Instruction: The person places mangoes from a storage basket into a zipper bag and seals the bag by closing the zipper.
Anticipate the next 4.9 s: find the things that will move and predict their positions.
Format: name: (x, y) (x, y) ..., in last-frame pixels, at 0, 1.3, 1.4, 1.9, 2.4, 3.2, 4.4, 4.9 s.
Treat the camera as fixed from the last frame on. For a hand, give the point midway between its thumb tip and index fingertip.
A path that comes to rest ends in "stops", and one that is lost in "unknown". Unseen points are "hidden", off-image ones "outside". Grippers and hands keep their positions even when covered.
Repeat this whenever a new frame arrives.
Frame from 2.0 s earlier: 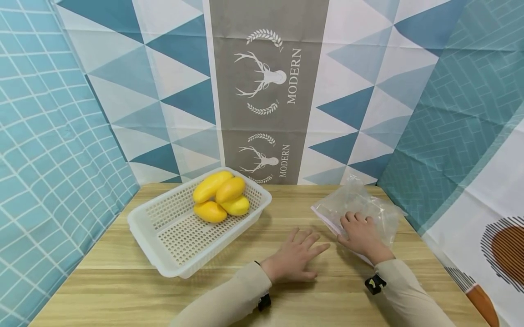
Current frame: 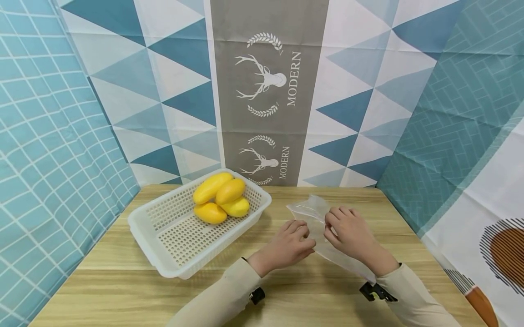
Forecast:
clear zipper bag: (334, 236) (329, 240) (329, 239) (329, 239) (329, 241) stops
left hand: (309, 250) (299, 245) (299, 246) (292, 252) (286, 253) (281, 252) (284, 252) (290, 242)
right hand: (326, 228) (317, 240) (318, 240) (326, 233) (331, 238) (330, 235) (317, 236) (318, 237)

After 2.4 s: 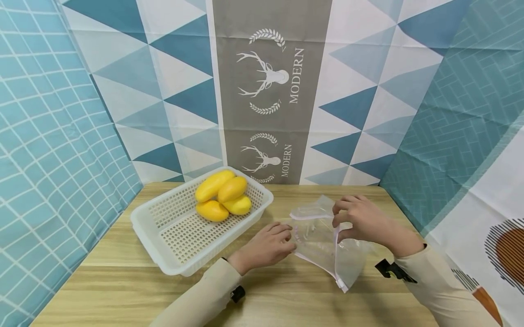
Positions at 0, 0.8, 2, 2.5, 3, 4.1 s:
left hand: (288, 251) (282, 251) (285, 250) (292, 241) (281, 202) (242, 170)
right hand: (333, 238) (332, 234) (319, 235) (320, 237) stops

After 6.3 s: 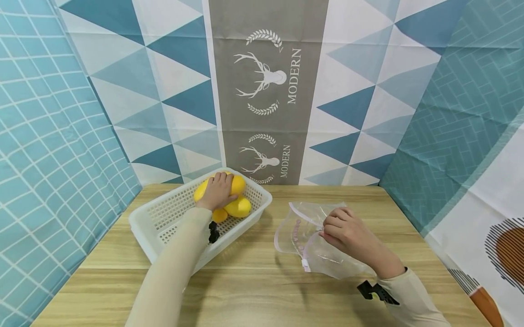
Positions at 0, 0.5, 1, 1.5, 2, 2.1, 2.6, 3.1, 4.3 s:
orange-yellow mango: (230, 187) (233, 181) (245, 182) (256, 189) (266, 202) (268, 205) (271, 225) (281, 231) (297, 241)
left hand: (230, 187) (231, 181) (243, 183) (253, 190) (263, 204) (264, 208) (268, 229) (278, 235) (293, 246)

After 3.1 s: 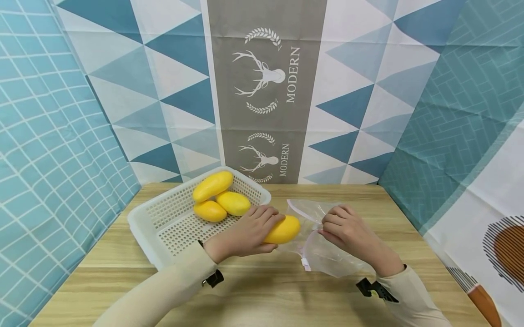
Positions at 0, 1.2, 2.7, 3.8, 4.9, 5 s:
clear zipper bag: (321, 239) (317, 243) (313, 242) (311, 241) stops
orange-yellow mango: (279, 230) (295, 240) (311, 246) stops
left hand: (277, 234) (291, 245) (280, 236) (273, 207) (224, 173) (219, 173)

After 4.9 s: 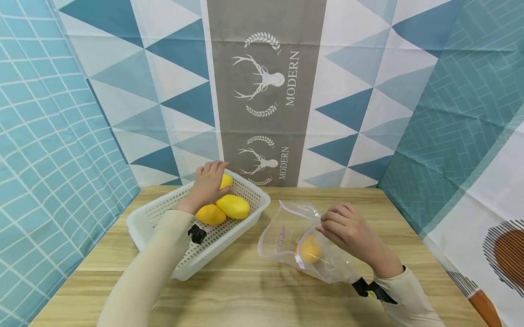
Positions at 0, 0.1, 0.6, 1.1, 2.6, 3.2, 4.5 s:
long yellow mango: (212, 187) (212, 187) (212, 188) (212, 188) (214, 186) (220, 180) (240, 178)
left hand: (223, 176) (219, 176) (208, 183) (205, 191) (206, 189) (211, 183) (227, 183)

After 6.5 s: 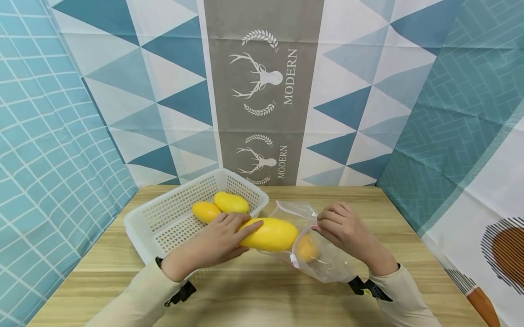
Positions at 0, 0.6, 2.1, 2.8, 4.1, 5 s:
long yellow mango: (262, 234) (282, 244) (296, 256) stops
left hand: (250, 240) (270, 249) (283, 249) (265, 216) (221, 189) (204, 207)

